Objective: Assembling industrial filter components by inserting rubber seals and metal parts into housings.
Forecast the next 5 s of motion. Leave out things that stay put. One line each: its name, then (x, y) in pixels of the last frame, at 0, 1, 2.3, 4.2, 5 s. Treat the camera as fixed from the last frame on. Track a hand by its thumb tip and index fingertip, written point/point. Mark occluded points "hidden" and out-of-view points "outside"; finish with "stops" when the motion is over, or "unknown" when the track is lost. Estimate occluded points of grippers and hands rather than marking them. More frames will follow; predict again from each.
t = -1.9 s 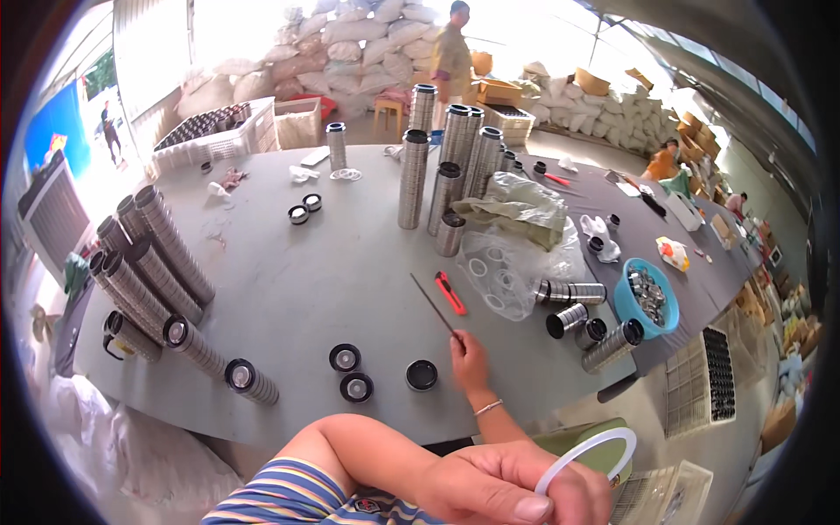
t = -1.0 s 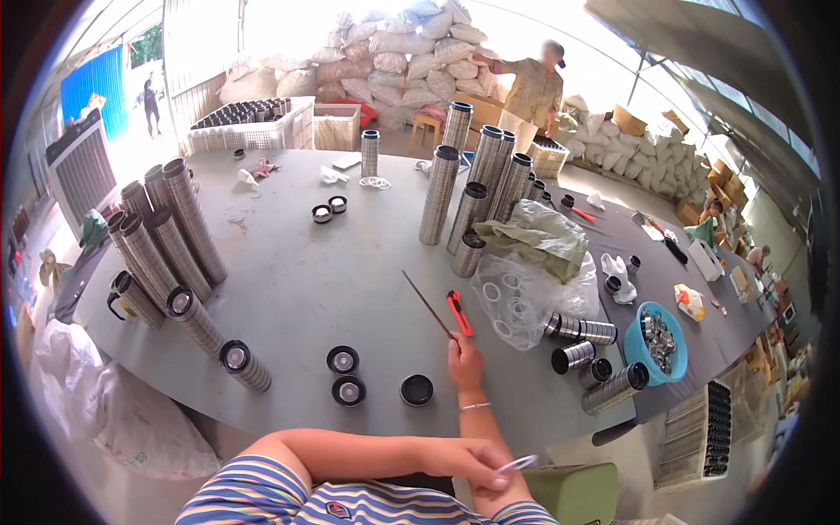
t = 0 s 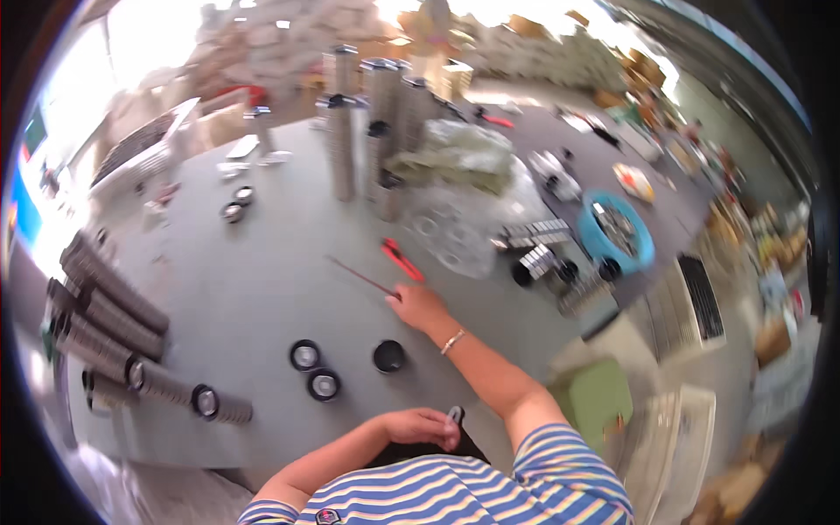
thin wooden stick: (362, 277) (386, 309) stops
white rubber seal ring: (454, 417) (453, 424) (454, 421) (605, 444) (588, 515)
stack of steel lids: (588, 287) (590, 298) (438, 282) stops
handful of small metal strainers: hidden hidden (623, 239) (478, 323) (477, 323)
left hand: (450, 428)/(454, 440) (447, 428)/(457, 439) (448, 431)/(457, 443) (584, 500)/(587, 503) outside
right hand: (390, 297)/(400, 298) (563, 322)/(585, 304) (608, 246)/(625, 232) (485, 338)/(473, 326) (484, 334)/(474, 316)

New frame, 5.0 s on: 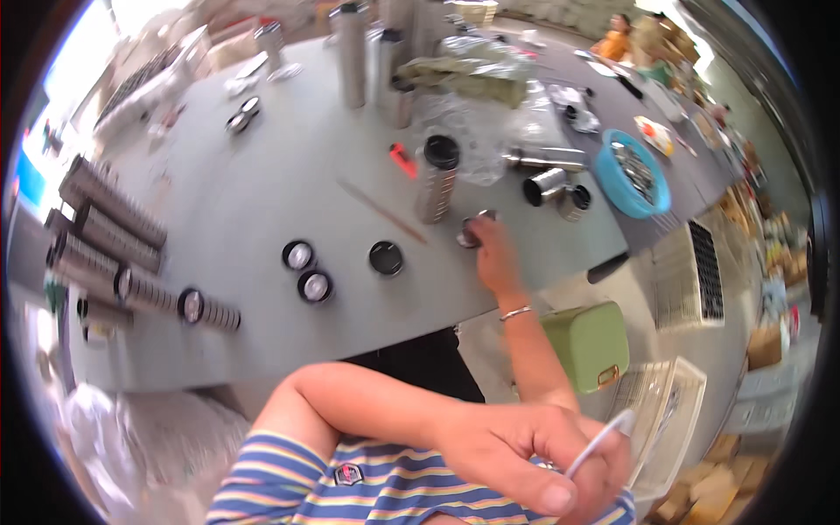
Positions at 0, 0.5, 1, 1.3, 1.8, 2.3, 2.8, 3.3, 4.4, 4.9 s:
white rubber seal ring: (600, 444) (370, 265) (386, 270) (387, 269) (375, 276) (368, 286) (398, 302) (402, 304) (427, 270) (383, 290)
black and steel lid: (386, 257) (386, 257) (395, 282) (392, 280) (382, 283) (327, 265) (327, 265) (327, 265) (327, 265) (337, 281)
small metal strainer: hidden (402, 282) (378, 271) (339, 279) (357, 280) (328, 266) (328, 266) (328, 266) (328, 266) (337, 282)
left hand: (549, 524)/(554, 518) (409, 283)/(379, 238) (417, 302)/(397, 252) (417, 297)/(398, 254) (410, 303)/(394, 262) (376, 301)/(393, 305) (377, 295)/(383, 295) (379, 306)/(380, 300) (398, 296)/(364, 252) (396, 312)/(379, 276)
right hand: (484, 243)/(474, 223) (440, 294)/(433, 267) (445, 286)/(442, 280) (408, 291)/(407, 285) (408, 295)/(409, 291) (409, 260)/(405, 262) (414, 298)/(413, 290) (424, 301)/(425, 288) (441, 273)/(442, 266) (406, 284)/(397, 279)

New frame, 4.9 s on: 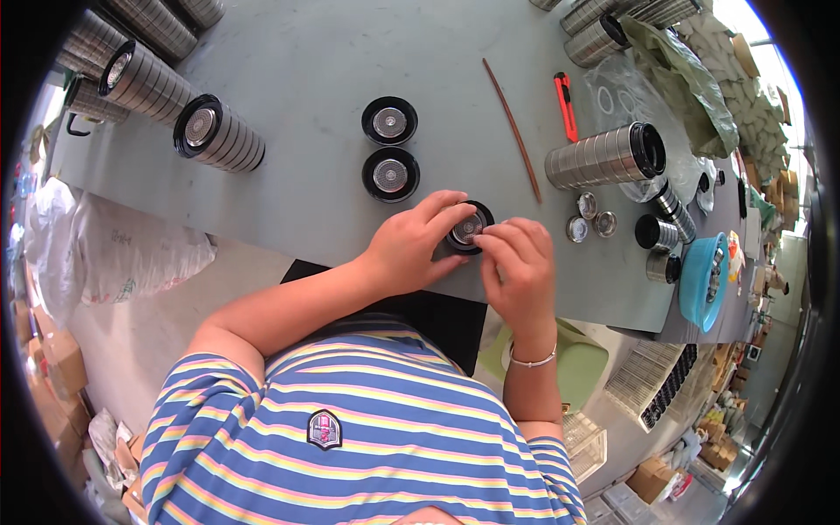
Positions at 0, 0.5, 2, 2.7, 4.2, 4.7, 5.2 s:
thin wooden stick: (514, 129) hidden (566, 249) (574, 269) (628, 94) (625, 104) (609, 142)
black and steel lid: (469, 227) (456, 243) (461, 244) (182, 122) (194, 116) stops
stack of steel lids: (605, 156) (605, 156) (605, 156) (605, 156) (537, 63) (543, 69) (536, 63)
small metal strainer: (467, 228) (456, 245) (461, 244) (179, 121) (193, 116) stops
bunch of white seal rings: hidden hidden hidden hidden (624, 136) (640, 137) (610, 147)
left hand: (460, 258)/(472, 208) (464, 274)/(470, 228) (467, 274)/(474, 213) (225, 133)/(177, 96) (532, 98)/(520, 47) (533, 105)/(516, 49) (443, 167)/(406, 90)
right hand: (497, 241)/(493, 231) (521, 201)/(527, 197) (495, 255)/(499, 253) (534, 249)/(534, 242) (628, 118)/(626, 113) (638, 125)/(641, 123) (608, 162)/(617, 160)

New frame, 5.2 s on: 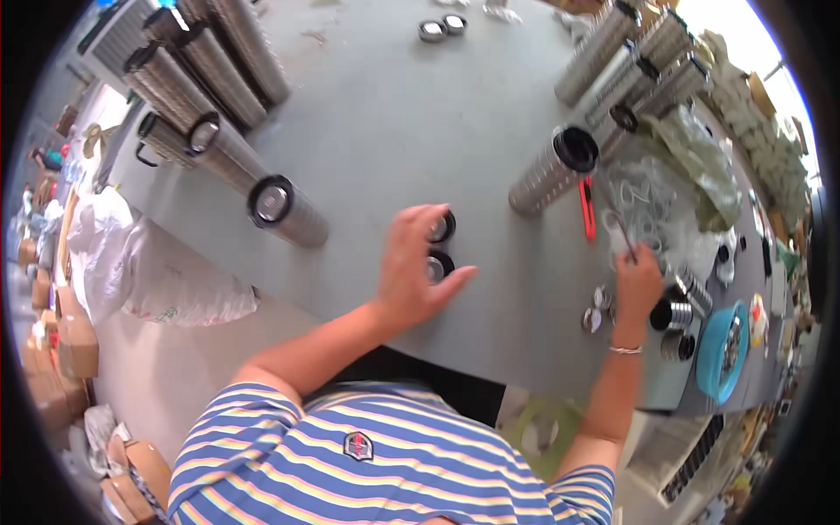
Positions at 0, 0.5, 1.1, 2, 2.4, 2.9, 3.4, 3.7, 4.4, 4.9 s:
thin wooden stick: (625, 236) (516, 307) (595, 326) (578, 330) (558, 357) (555, 349) (559, 349) (553, 340) (569, 345) (545, 355)
black and steel lid with strainer: (436, 268) (458, 307) (462, 312) (468, 318) (470, 319) (468, 318) (466, 318) (466, 318) (358, 226) (358, 226)
black and steel lid with strainer: (438, 224) (438, 224) (438, 224) (438, 224) (438, 224) (438, 224) (438, 224) (438, 224) (457, 241) (469, 318)
bunch of white seal rings: (627, 240) (548, 293) stops
white rubber seal ring: hidden hidden (503, 339) (469, 318) (475, 319) hidden hidden hidden hidden hidden
white rubber seal ring: hidden hidden hidden hidden hidden hidden hidden hidden (556, 290) (485, 327)
left hand: (474, 270)/(448, 205) (454, 331)/(461, 283) (484, 329)/(495, 319) (443, 337)/(452, 331) (463, 343)/(471, 318) (465, 342)/(473, 311) (467, 343)/(482, 280) (466, 344)/(482, 281) (454, 274)/(456, 232) (473, 320)/(480, 313)
right hand: (625, 255)/(633, 252) (525, 332)/(529, 316) (528, 339)/(518, 320) (526, 339)/(517, 331) (504, 325)/(507, 323) (470, 333)/(475, 334) (499, 317)/(501, 319) (493, 333)/(492, 334) (545, 318)/(554, 317) (508, 327)/(529, 323)

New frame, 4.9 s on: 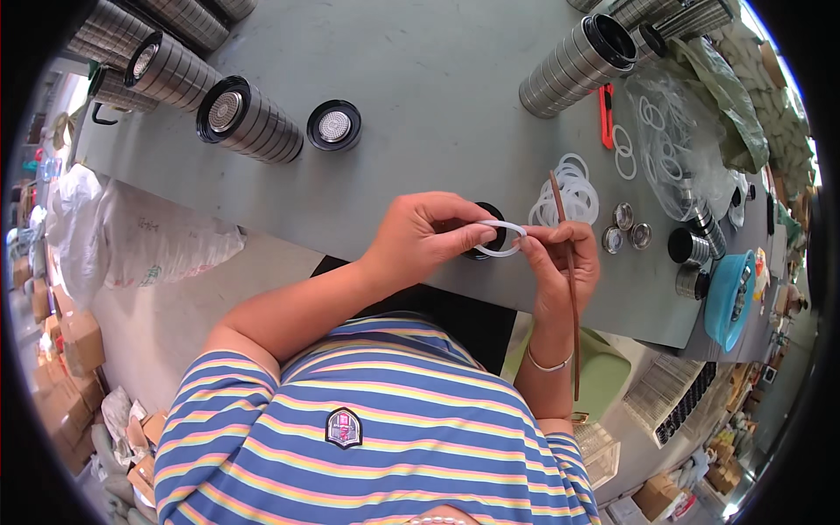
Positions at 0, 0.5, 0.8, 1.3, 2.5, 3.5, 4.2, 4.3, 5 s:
thin wooden stick: (571, 276) (556, 270) (569, 269) (577, 248) (598, 245) (617, 108) (581, 234) (586, 239) (568, 157)
black and steel lid with strainer: (482, 228) (482, 228) (482, 228) (477, 229) (478, 230) (331, 114) stops
stack of steel lids: (576, 66) (576, 66) (576, 66) (576, 66) (576, 66) (580, 65) (522, 163) (498, 186) (480, 247)
black and steel lid: hidden hidden hidden hidden hidden (610, 43) (546, 157) (511, 183) (486, 248)
left hand: (484, 231)/(492, 223) (474, 222)/(476, 216) (470, 229)/(480, 219) (476, 244)/(479, 211) (484, 260)/(485, 184) (427, 169)/(406, 95) (491, 205)/(489, 143) (477, 222)/(474, 159) (444, 312)/(412, 154)
right hand: (526, 240)/(551, 235) (512, 235)/(539, 228) (522, 244)/(556, 240) (549, 229)/(549, 209) (516, 224)/(520, 227) (572, 63)/(626, 55) (518, 216)/(589, 157) (531, 220)/(585, 162) (632, 243)/(640, 236)

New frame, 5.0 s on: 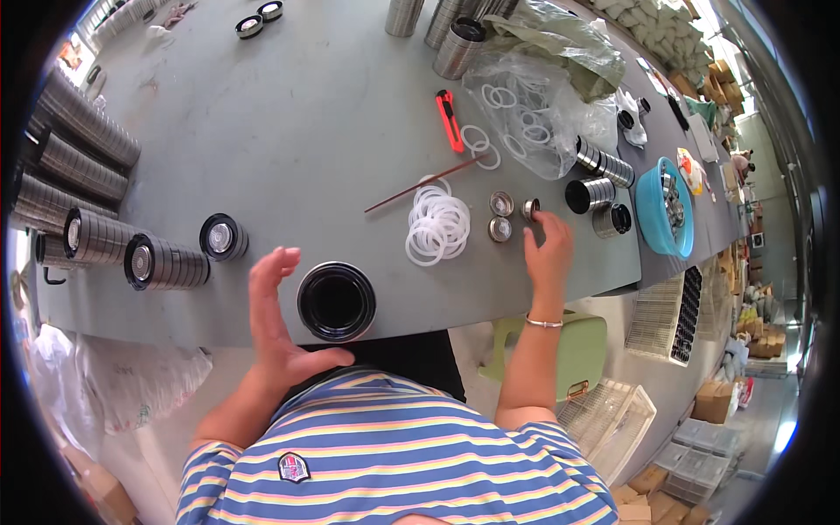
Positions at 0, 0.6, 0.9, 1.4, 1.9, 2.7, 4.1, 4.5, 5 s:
small metal strainer: (530, 209) (355, 299) (342, 303) (356, 291) (341, 297) (264, 210) (352, 176) stops
small metal strainer: hidden hidden (386, 275) (428, 284) (468, 292) (348, 296) (323, 214) (311, 204) (311, 204)
black and steel lid: (336, 301) (336, 301) (340, 301) (354, 296) (341, 292) (264, 211) (352, 176) stops
black and steel lid: hidden hidden hidden hidden hidden (340, 299) (322, 213) (311, 203) (311, 203)
left hand: (355, 358)/(277, 249) (341, 339)/(307, 271) (344, 329)/(322, 279) (350, 340)/(340, 312) (352, 339)/(342, 314) (345, 338)/(334, 252) (317, 202)/(304, 214) (288, 237)/(274, 217) (335, 325)/(330, 300)
right hand: (530, 221)/(534, 212) (386, 318)/(385, 310) (390, 299)/(397, 294) (395, 326)/(367, 294) (446, 260)/(446, 259) (346, 340)/(360, 304) (370, 144)/(376, 145) (510, 200)/(516, 197) (355, 326)/(349, 302)

